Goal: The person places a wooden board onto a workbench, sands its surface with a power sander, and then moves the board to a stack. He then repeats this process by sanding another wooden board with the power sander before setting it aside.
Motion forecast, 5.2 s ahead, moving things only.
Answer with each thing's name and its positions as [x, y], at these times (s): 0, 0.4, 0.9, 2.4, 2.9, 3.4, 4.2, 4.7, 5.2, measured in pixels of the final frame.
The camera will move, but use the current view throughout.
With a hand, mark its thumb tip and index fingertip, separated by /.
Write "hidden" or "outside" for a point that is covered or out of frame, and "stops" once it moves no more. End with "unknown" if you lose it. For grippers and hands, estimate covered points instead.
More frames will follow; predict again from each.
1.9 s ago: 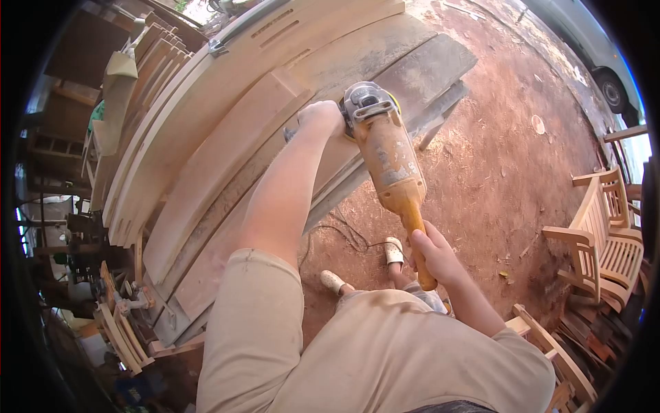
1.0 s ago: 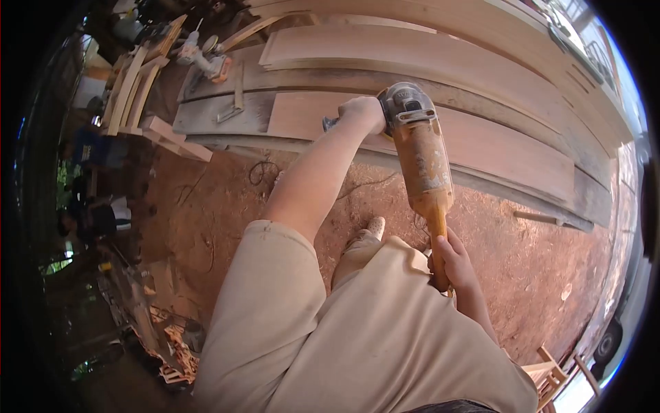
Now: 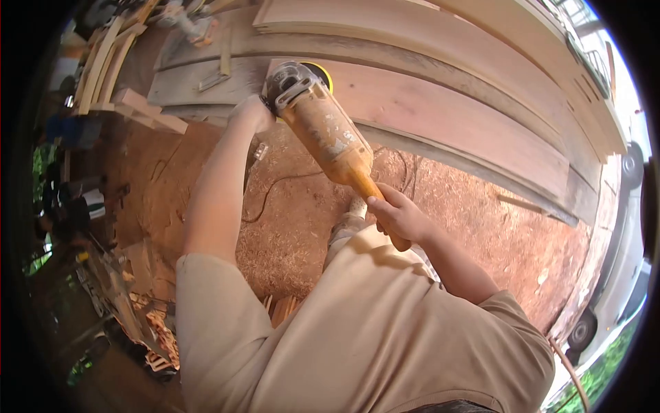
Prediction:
yellow power sander: [325, 132] [424, 180] [490, 213] [528, 229] [462, 200] [365, 161] [281, 129] [412, 155] [438, 165]
left hand: [264, 110]/[267, 108] [372, 140]/[364, 137] [473, 167]/[462, 160] [531, 178]/[529, 167] [428, 148]/[422, 144] [313, 130]/[309, 128] [235, 114]/[235, 110] [362, 117]/[357, 111] [396, 110]/[394, 109]
right hand: [370, 194]/[364, 189] [454, 255]/[444, 239] [492, 284]/[483, 270] [500, 282]/[493, 277] [455, 281]/[447, 271] [401, 244]/[394, 233] [315, 188]/[318, 185] [426, 225]/[416, 228] [429, 214]/[418, 219]

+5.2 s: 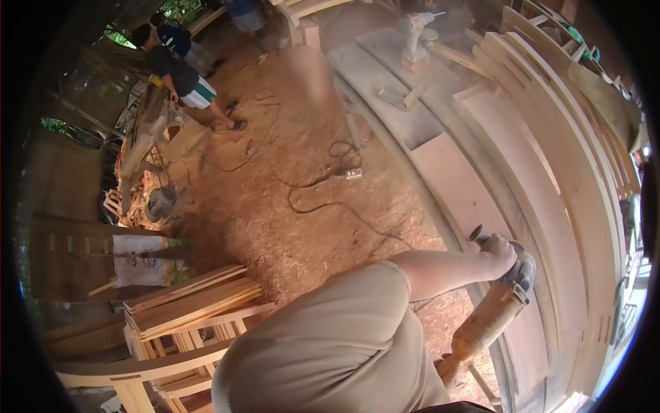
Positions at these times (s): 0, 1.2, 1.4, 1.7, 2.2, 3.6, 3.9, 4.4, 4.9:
yellow power sander: [493, 315] [438, 199] [442, 211] [464, 247] [487, 297] [452, 238] [435, 207] [468, 287] [491, 353]
left hand: [500, 262]/[499, 261] [422, 149]/[419, 144] [425, 164]/[420, 157] [444, 194]/[444, 188] [476, 248]/[476, 237] [428, 186]/[427, 179] [414, 157]/[410, 151] [461, 235]/[456, 227] [501, 308]/[501, 297]
right hand: [463, 339]/[452, 337] [432, 247]/[421, 259] [431, 262]/[420, 273] [446, 301]/[433, 306] [467, 345]/[453, 347] [445, 290]/[434, 296] [431, 256]/[419, 267] [448, 340]/[434, 340] [458, 389]/[447, 382]

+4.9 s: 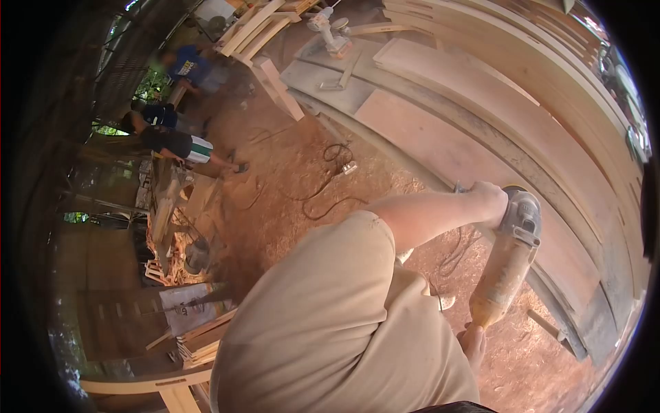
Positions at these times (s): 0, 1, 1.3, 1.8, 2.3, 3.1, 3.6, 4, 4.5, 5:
yellow power sander: [505, 271] [546, 342] [551, 347] [534, 321] [540, 340] [433, 196] [363, 134] [382, 127] [441, 165] [510, 222]
left hand: [493, 216]/[490, 206] [568, 297]/[567, 286] [575, 302]/[577, 293] [553, 270]/[551, 261] [565, 294]/[565, 283] [403, 155]/[401, 150] [340, 112]/[341, 108] [358, 101]/[361, 98] [415, 121]/[416, 116] [492, 165]/[490, 159]
right hand: [479, 325]/[470, 321] [507, 378]/[496, 372] [512, 380]/[501, 373] [490, 367]/[482, 359] [492, 376]/[487, 369] [430, 265]/[424, 264] [363, 172]/[363, 184] [376, 162]/[376, 174] [432, 223]/[426, 224] [492, 295]/[488, 283]

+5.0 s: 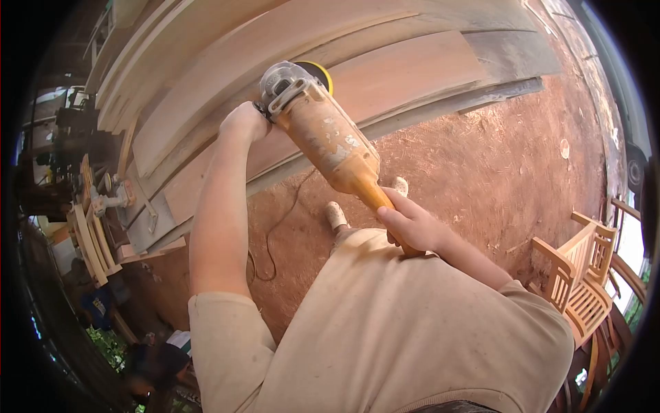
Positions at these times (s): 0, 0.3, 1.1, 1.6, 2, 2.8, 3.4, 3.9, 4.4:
yellow power sander: [322, 134] [418, 99] [442, 104] [253, 174] [204, 205] [296, 172] [267, 191] [193, 230] [245, 193]
left hand: [261, 124]/[259, 119] [352, 66]/[343, 58] [384, 62]/[375, 54] [212, 174]/[212, 167] [178, 205]/[178, 202] [245, 167]/[244, 165] [225, 187]/[221, 186] [175, 231]/[175, 224] [209, 188]/[206, 186]
right hand: [379, 206]/[371, 193] [456, 182]/[441, 172] [462, 186]/[447, 180] [306, 226]/[306, 223] [223, 249]/[234, 244] [352, 232]/[356, 222] [315, 241]/[323, 234] [214, 260]/[228, 251] [287, 245]/[298, 237]

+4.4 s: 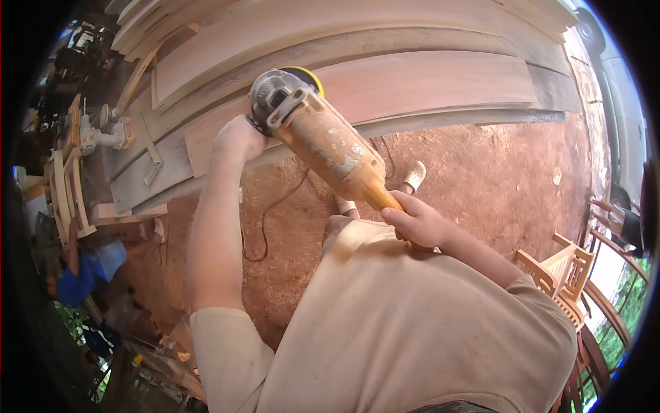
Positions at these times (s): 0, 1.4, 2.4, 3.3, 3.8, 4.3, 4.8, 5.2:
yellow power sander: [323, 145] [541, 137] [236, 179] [506, 139] [454, 138] [533, 145] [558, 145] [536, 134]
left hand: [263, 133]/[255, 131] [513, 89]/[508, 82] [207, 182]/[204, 164] [453, 115]/[440, 113] [371, 140]/[359, 139] [486, 113]/[474, 109] [530, 101]/[524, 93] [495, 96]/[485, 89]
right hand: [382, 209]/[379, 205] [533, 200]/[517, 195] [299, 217]/[308, 213] [518, 217]/[503, 210] [495, 203]/[482, 196] [533, 216]/[520, 207] [545, 200]/[534, 198] [545, 192]/[532, 190]

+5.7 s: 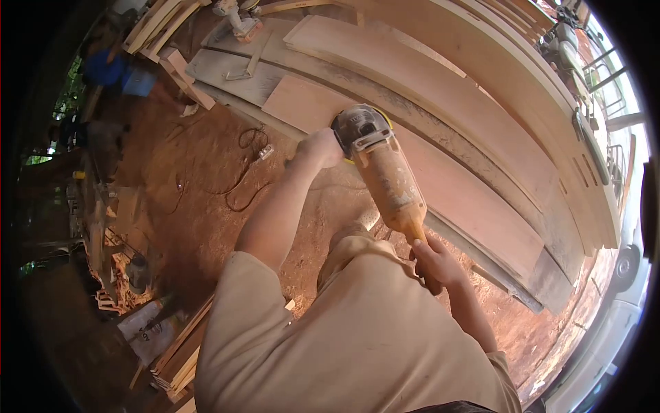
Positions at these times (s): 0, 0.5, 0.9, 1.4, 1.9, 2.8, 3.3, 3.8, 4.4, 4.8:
yellow power sander: [387, 176] [352, 137] [521, 252] [597, 364] [605, 356] [589, 291] [579, 273] stops
long reddish wooden board: [418, 165] [418, 165] [418, 165] [418, 165] [418, 165] [418, 165] [404, 172] [426, 151] [446, 121] [460, 118]
left hand: [336, 147]/[331, 144] [306, 131]/[301, 130] [453, 210]/[448, 202] [542, 292]/[542, 289] [584, 296]/[581, 305] [428, 204]/[430, 206] [391, 169]/[394, 180] [369, 118]/[387, 125] [401, 108]/[424, 109] [439, 104]/[439, 107]
right hand: [415, 239]/[410, 243] [395, 194]/[394, 202] [481, 298]/[468, 296] [509, 348]/[499, 346] [502, 317]/[508, 319] [529, 308]/[534, 309] [522, 270]/[520, 270] [577, 280]/[560, 266] [559, 260]/[558, 259] [562, 240]/[561, 240]

